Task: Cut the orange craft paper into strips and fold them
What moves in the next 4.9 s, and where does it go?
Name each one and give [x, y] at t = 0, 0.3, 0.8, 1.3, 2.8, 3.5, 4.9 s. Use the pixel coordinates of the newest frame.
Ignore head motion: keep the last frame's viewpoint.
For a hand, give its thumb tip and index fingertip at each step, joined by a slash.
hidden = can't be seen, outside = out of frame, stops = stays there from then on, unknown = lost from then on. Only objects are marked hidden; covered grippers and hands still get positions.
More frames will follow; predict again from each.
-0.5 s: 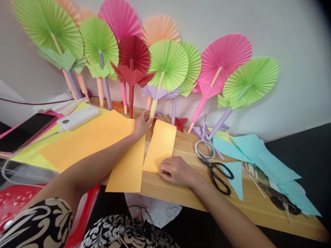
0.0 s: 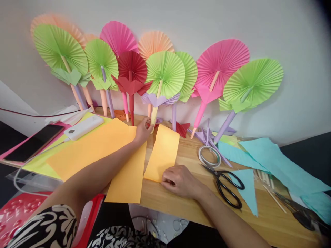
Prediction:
orange paper strip: [162, 153] [160, 157] [160, 171] [161, 171] [160, 167] [163, 172] [165, 169]
left hand: [153, 125]/[152, 120] [151, 122]/[150, 115] [167, 151]/[168, 153] [167, 151]/[167, 154] [166, 151]/[167, 151] [158, 214]/[158, 208] [149, 200]/[145, 209]
right hand: [163, 179]/[169, 185] [163, 177]/[165, 180] [178, 131]/[178, 123] [170, 124]/[170, 125] [166, 219]/[165, 207] [170, 211]/[170, 214] [175, 211]/[175, 216]

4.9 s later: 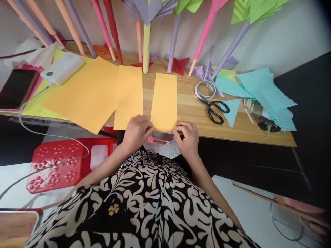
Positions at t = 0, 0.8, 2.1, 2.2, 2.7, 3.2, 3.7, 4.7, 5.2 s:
orange paper strip: [164, 101] [165, 100] [168, 100] [167, 100] [167, 101] [167, 100] [168, 101] [243, 91] [167, 113]
left hand: [152, 126]/[150, 132] [154, 126]/[155, 128] [166, 143]/[169, 141] [162, 141]/[166, 140] [151, 139]/[156, 138] [152, 140]/[155, 139] [151, 136]/[154, 136] [150, 116]/[155, 111] [137, 98]/[141, 96]
right hand: [174, 129]/[174, 133] [173, 129]/[174, 132] [175, 136]/[170, 129] [175, 135]/[170, 129] [175, 135]/[169, 129] [161, 135]/[157, 126] [172, 133]/[169, 131] [306, 50]/[303, 39] [180, 81]/[177, 80]

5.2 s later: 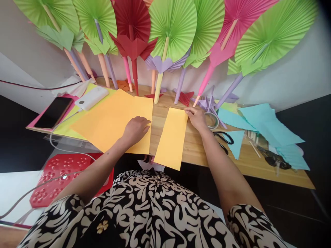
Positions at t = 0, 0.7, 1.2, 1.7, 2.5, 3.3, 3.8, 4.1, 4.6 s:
orange paper strip: [172, 138] [170, 142] [170, 143] [170, 143] [169, 142] [169, 143] [169, 142] [170, 142] [165, 142]
left hand: [147, 125]/[150, 123] [166, 112]/[169, 109] [168, 111]/[168, 113] [168, 109]/[170, 112] unknown
right hand: [186, 112]/[183, 110] [184, 114]/[181, 114] [182, 115]/[179, 116] [179, 113]/[176, 114] [180, 114]/[175, 115] [178, 118]/[176, 115] [183, 120]/[182, 119] [185, 113]/[184, 116] [180, 115]/[180, 116]

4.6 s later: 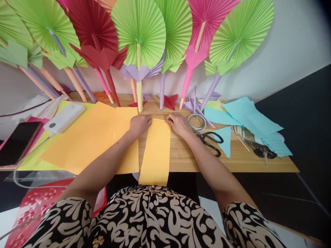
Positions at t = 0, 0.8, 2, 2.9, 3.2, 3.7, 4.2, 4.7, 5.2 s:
orange paper strip: [156, 152] [161, 156] [164, 151] [160, 151] [165, 145] [162, 140] [165, 148] [163, 152] [208, 80]
left hand: [148, 120]/[150, 122] [157, 122]/[156, 125] [153, 117]/[150, 121] [152, 114]/[149, 117] [152, 115]/[149, 118] [152, 115]/[149, 119] [153, 117]/[151, 119] stops
right hand: [167, 120]/[167, 122] [163, 122]/[161, 124] [170, 117]/[167, 117] [145, 135]/[142, 135] [146, 138]/[140, 135] [150, 169]/[143, 165] [171, 126]/[166, 122] [165, 118]/[164, 121] [262, 69]/[249, 70]

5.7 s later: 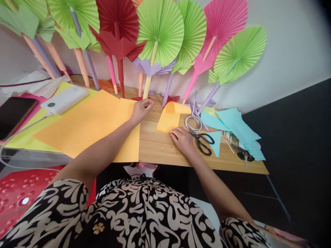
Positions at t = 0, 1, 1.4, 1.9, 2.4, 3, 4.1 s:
left hand: [154, 105]/[153, 107] [158, 131]/[156, 133] [159, 130]/[156, 132] [161, 130]/[156, 132] stops
right hand: [170, 133]/[168, 135] [172, 134]/[173, 137] [171, 135]/[172, 137] [172, 133]/[172, 137] [172, 134]/[172, 135] [172, 134]/[172, 135] [174, 141]/[167, 135]

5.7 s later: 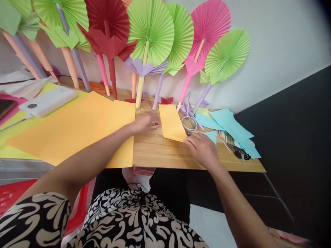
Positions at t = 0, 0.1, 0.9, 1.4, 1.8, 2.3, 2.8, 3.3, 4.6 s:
orange paper strip: [171, 123] [175, 129] [157, 149] [157, 150] [158, 150] [158, 150] [162, 153] [163, 153] [160, 155]
right hand: [186, 140]/[184, 143] [201, 144]/[198, 148] [163, 120]/[164, 122] [163, 119]/[161, 120] [165, 119]/[161, 119] [166, 119]/[162, 120] [162, 122]/[159, 122] [168, 125]/[166, 122] [162, 122]/[160, 121]

